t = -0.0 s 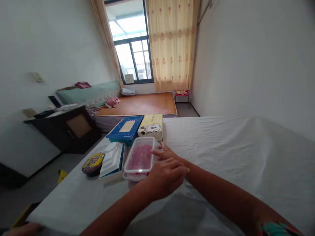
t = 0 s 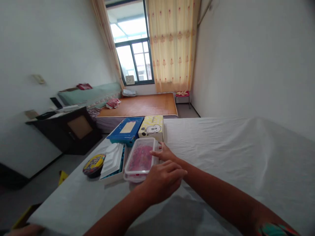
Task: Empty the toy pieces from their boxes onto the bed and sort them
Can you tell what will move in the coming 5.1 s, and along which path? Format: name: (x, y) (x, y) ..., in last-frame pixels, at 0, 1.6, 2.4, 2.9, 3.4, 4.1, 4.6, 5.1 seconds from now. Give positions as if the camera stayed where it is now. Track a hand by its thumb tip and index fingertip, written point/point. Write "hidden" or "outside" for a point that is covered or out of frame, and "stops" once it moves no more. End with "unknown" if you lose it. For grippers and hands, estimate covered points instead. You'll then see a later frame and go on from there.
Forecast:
clear plastic container: (140, 167) (140, 146) (139, 144) (137, 139) (149, 141) (146, 132) (194, 160) (196, 156)
clear plastic lid: (141, 156) (185, 150) (183, 151) (184, 151) (184, 151) (190, 138) (211, 132) (196, 148)
bunch of red toy pieces: (141, 160) (138, 145) (139, 144) (141, 147) (148, 154) stops
left hand: (180, 176)/(187, 173) (128, 138)/(125, 131) (129, 139)/(120, 129) (135, 143)/(129, 131) (143, 153)/(147, 141) (142, 148)/(138, 138) (177, 134)/(177, 137) (182, 144)/(179, 143)
right hand: (150, 151)/(156, 142) (192, 144)/(189, 143) (190, 145)/(187, 143) (190, 145)/(186, 143) (191, 145)/(187, 143) (201, 137)/(197, 134) (217, 132)/(210, 131) (202, 140)/(200, 138)

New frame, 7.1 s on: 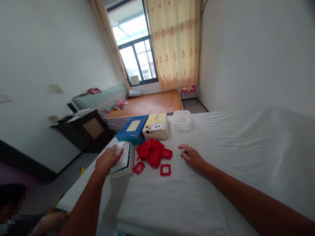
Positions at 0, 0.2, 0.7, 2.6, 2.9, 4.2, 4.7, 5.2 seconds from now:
small white box: (123, 166) (123, 166) (123, 166) (120, 162) hidden hidden (137, 137) (139, 134)
white molded plastic insert: (120, 155) (120, 154) (163, 155) (185, 152) stops
bunch of blue toy pieces: hidden hidden (123, 158) (120, 159) hidden hidden (142, 142) (135, 159)
right hand: (183, 154)/(178, 149) (184, 155)/(179, 150) (178, 155)/(173, 149) (192, 141)/(188, 138) stops

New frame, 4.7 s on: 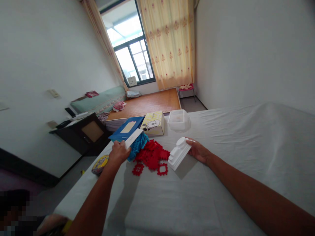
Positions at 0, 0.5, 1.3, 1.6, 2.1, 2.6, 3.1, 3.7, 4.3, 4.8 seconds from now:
small white box: (132, 139) (133, 137) (191, 154) (193, 156) (193, 153) (192, 147) (202, 126) (187, 120) stops
white molded plastic insert: (179, 153) (179, 153) (202, 136) (197, 138) (194, 149) (192, 144) (201, 124) (187, 118) stops
round black tin: (100, 168) (100, 168) (100, 168) (100, 168) (100, 168) (100, 168) (100, 168) (100, 168) (106, 165) (143, 161)
round yellow printed tin lid: (100, 164) (100, 164) (100, 164) (100, 164) (100, 164) (100, 164) (100, 164) (100, 164) (103, 161) (144, 157)
bunch of blue toy pieces: (138, 144) (128, 162) stops
left hand: (128, 147)/(124, 142) (128, 145)/(122, 138) (181, 147)/(184, 147) (179, 147)/(182, 145) (186, 155)/(187, 152) (185, 161)/(187, 154) (185, 161)/(192, 153) (176, 154)/(182, 145) (110, 168)/(102, 158) (145, 168)/(140, 150)
right hand: (186, 141)/(182, 139) (186, 141)/(183, 139) (215, 127)/(207, 122) (210, 128)/(203, 124) (198, 130)/(197, 132) (199, 137)/(205, 135) (206, 126)/(207, 124) (190, 127)/(190, 121) (182, 143)/(178, 136) (165, 154)/(162, 142)

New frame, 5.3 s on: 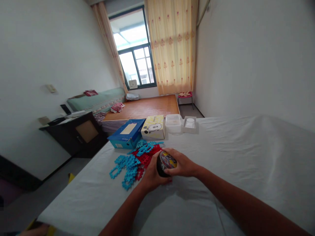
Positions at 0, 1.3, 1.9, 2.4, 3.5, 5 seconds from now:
round black tin: (164, 166) (133, 137) (172, 150) (186, 133) (203, 126) (203, 126)
round yellow printed tin lid: (168, 161) (184, 143) (175, 147) (188, 130) (203, 123) (203, 123)
yellow cartoon box lid: (153, 125) (153, 125) (153, 125) (153, 125) (152, 125) (195, 115)
left hand: (170, 176)/(162, 151) (139, 147)/(139, 128) (176, 160)/(171, 139) (176, 159)/(170, 139) (173, 158)/(178, 155) (149, 121)/(150, 121)
right hand: (165, 171)/(162, 148) (178, 148)/(182, 136) (171, 155)/(173, 138) (185, 137)/(187, 124) (162, 140)/(157, 128) (197, 133)/(209, 125)

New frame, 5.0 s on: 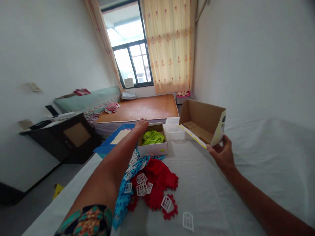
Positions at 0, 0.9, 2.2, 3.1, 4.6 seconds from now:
yellow cardboard box base: (153, 140) (145, 131) (150, 141) (129, 141) (218, 176)
yellow cartoon box lid: (203, 123) (205, 125) (231, 109) (249, 92) (220, 159)
bunch of lime green toy pieces: (153, 137) (144, 137) (150, 155) stops
left hand: (147, 127)/(148, 126) (130, 124)/(131, 123) (122, 153)/(120, 138) (106, 153)/(75, 142) (195, 165)/(196, 155)
right hand: (207, 145)/(220, 134) (208, 147)/(221, 136) (225, 138)/(247, 124) (238, 138)/(269, 114) (261, 164)/(247, 156)

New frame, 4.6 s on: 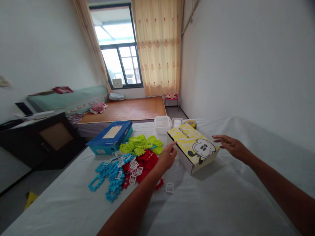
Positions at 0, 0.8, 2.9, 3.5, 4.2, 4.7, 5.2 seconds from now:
yellow cardboard box base: (192, 155) (215, 129) (203, 130) stops
yellow cartoon box lid: (193, 143) (215, 120) (202, 121) stops
teal shoebox base: (111, 145) (111, 145) (111, 145) (111, 145) (112, 131) (112, 123) (122, 125)
blue shoebox lid: (111, 134) (111, 134) (115, 131) (157, 116) (160, 124) stops
bunch of grey toy pieces: hidden hidden hidden (115, 134) (113, 131) (112, 128) (122, 134)
left hand: (176, 149)/(177, 142) (169, 146)/(172, 139) (102, 134)/(102, 132) (164, 121)/(165, 122) unknown
right hand: (218, 144)/(212, 140) (225, 123)/(225, 123) (177, 148)/(171, 144) (177, 150)/(171, 149) (176, 150)/(171, 150) stops

